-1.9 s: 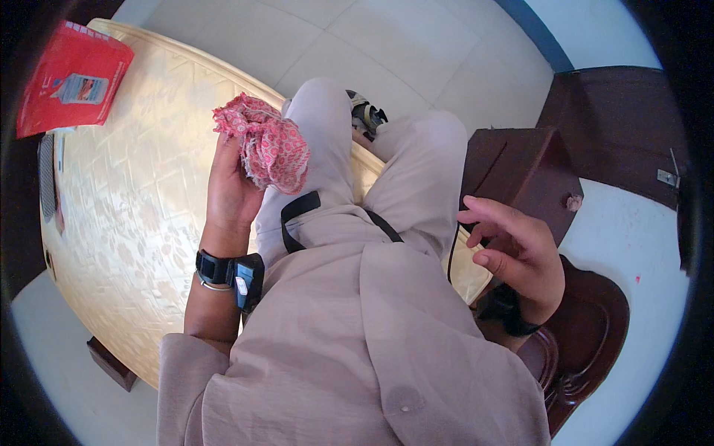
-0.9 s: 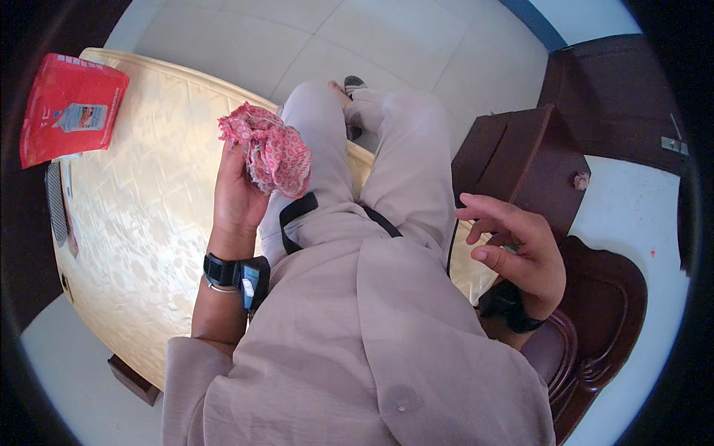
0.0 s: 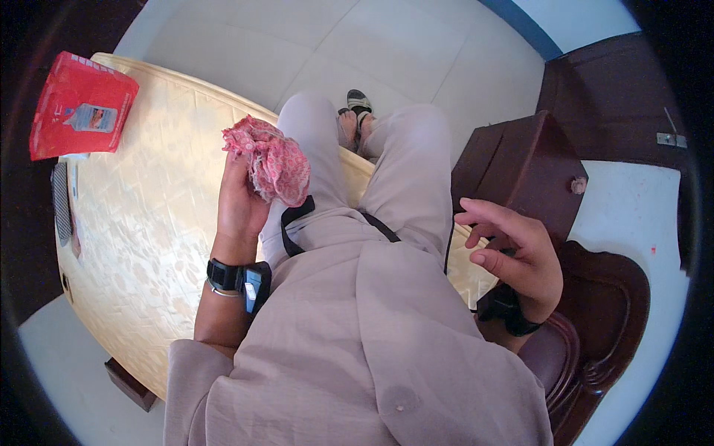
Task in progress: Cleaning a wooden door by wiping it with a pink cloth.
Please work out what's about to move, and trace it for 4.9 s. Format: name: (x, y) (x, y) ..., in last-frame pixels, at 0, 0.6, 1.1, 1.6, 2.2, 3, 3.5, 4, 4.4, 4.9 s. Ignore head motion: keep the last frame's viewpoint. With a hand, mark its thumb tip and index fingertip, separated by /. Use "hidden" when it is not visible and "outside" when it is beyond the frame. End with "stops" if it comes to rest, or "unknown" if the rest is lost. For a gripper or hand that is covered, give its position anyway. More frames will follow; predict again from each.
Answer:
pink patterned cloth: (270, 161) (267, 156) (231, 152) (259, 141) (276, 137) (275, 143) (274, 146) (270, 153) (330, 147) (345, 123)
left hand: (244, 149)/(256, 130) (242, 142)/(263, 124) (200, 135)/(224, 121) (235, 122)/(254, 105) (259, 122)/(268, 101) unknown
right hand: (471, 265)/(467, 201) (446, 269)/(454, 221) (403, 267)/(403, 219) (432, 265)/(435, 217) (441, 257)/(443, 208) (438, 258)/(439, 209) (437, 257)/(438, 209) (437, 255)/(436, 209) (418, 248)/(426, 183) (354, 156)/(360, 116)

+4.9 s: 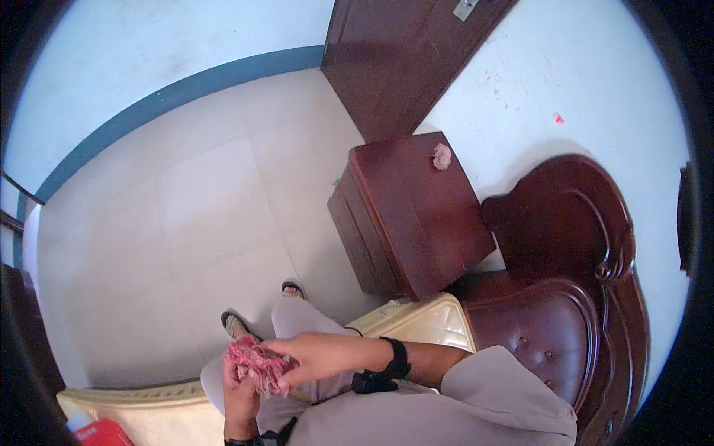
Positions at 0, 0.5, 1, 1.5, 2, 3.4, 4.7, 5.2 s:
pink patterned cloth: (260, 365) (182, 313) (149, 115) (185, 34) outside outside outside hidden
left hand: (253, 370)/(243, 345) (165, 310)/(181, 301) (129, 147)/(156, 115) (155, 57)/(172, 48) outside unknown
right hand: (286, 385)/(260, 352) (184, 325)/(185, 301) (113, 138)/(156, 121) (178, 38)/(183, 41) outside outside outside unknown

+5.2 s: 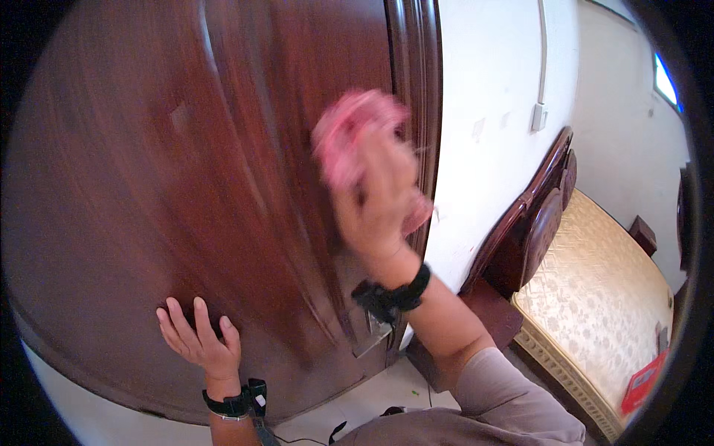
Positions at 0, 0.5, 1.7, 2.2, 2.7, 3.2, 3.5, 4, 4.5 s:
pink patterned cloth: (357, 134) (391, 76) (415, 6) (208, 101) (290, 204) (188, 251) (191, 126) (185, 286) (189, 332)
left hand: (219, 318)/(194, 297) (223, 317)/(203, 296) (238, 319)/(233, 301) (236, 322)/(229, 304) (236, 321)/(231, 302) (234, 321)/(232, 301) (235, 338)/(238, 318) (240, 335)/(243, 316) (252, 338)/(254, 319)
right hand: (341, 174)/(356, 137) (393, 107)/(391, 70) (410, 33)/(409, 3) (245, 112)/(216, 100) (317, 203)/(300, 199) (220, 215)/(196, 215) (232, 189)/(202, 192) (224, 295)/(200, 300) (215, 329)/(199, 335)

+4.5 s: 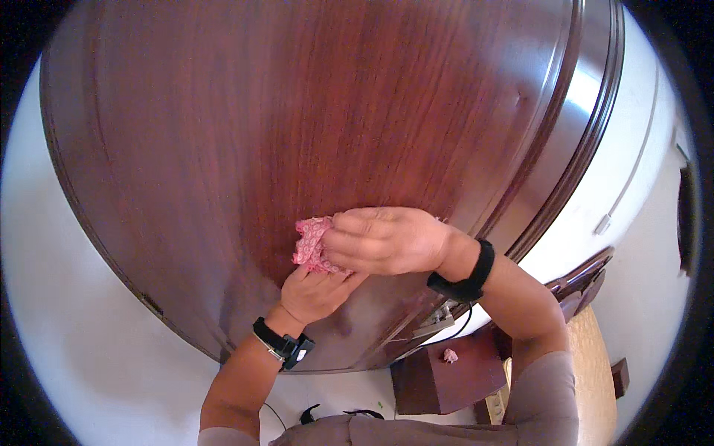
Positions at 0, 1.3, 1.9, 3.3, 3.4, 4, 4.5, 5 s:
pink patterned cloth: (319, 244) (330, 189) (336, 176) (394, 154) (353, 122) (268, 191) (284, 225) (209, 119)
left hand: (345, 280)/(365, 264) (315, 226)/(316, 197) (325, 194)/(306, 136) (399, 172)/(409, 149) (353, 161)/(367, 134) (279, 226)/(288, 221) (292, 232)/(303, 227) (190, 137)/(180, 101)
right hand: (357, 256)/(333, 253) (360, 208)/(345, 179) (368, 167)/(374, 132) (443, 117)/(439, 77) (438, 118)/(433, 80) (425, 120)/(436, 80) (448, 124)/(458, 88) (458, 128)/(466, 93)

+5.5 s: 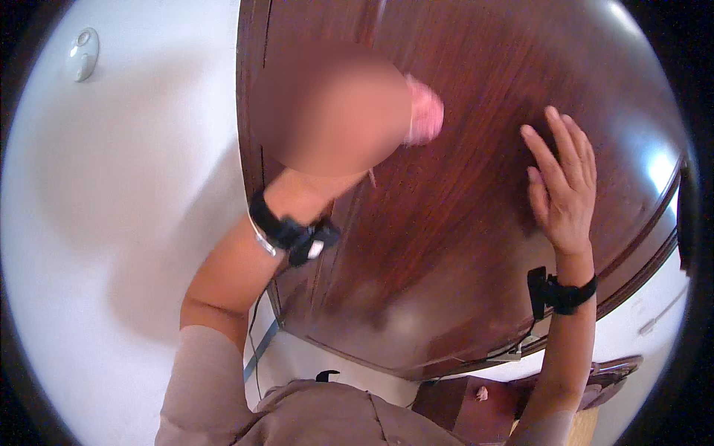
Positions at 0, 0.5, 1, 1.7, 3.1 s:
pink patterned cloth: (415, 111) (378, 192) (445, 136) (376, 117) (299, 48)
left hand: (397, 117)/(422, 103) (384, 202)/(402, 193) (444, 173)/(458, 161) (365, 131)/(378, 108) (307, 52)/(319, 30)
right hand: (545, 163)/(534, 126) (546, 184)/(539, 153) (557, 194)/(550, 165) (563, 198)/(555, 171) (564, 195)/(554, 168)

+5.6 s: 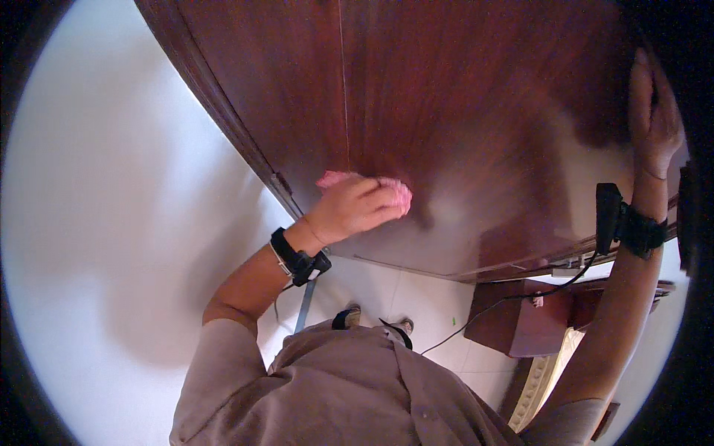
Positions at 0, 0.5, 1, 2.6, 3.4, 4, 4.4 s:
pink patterned cloth: (374, 193) (436, 138) (491, 54) (533, 202) (538, 215) (587, 213) hidden
left hand: (385, 208)/(404, 206) (453, 164)/(484, 164) (491, 92)/(519, 77) (534, 221)/(549, 222) (539, 238)/(549, 238) (581, 231)/(597, 233) unknown

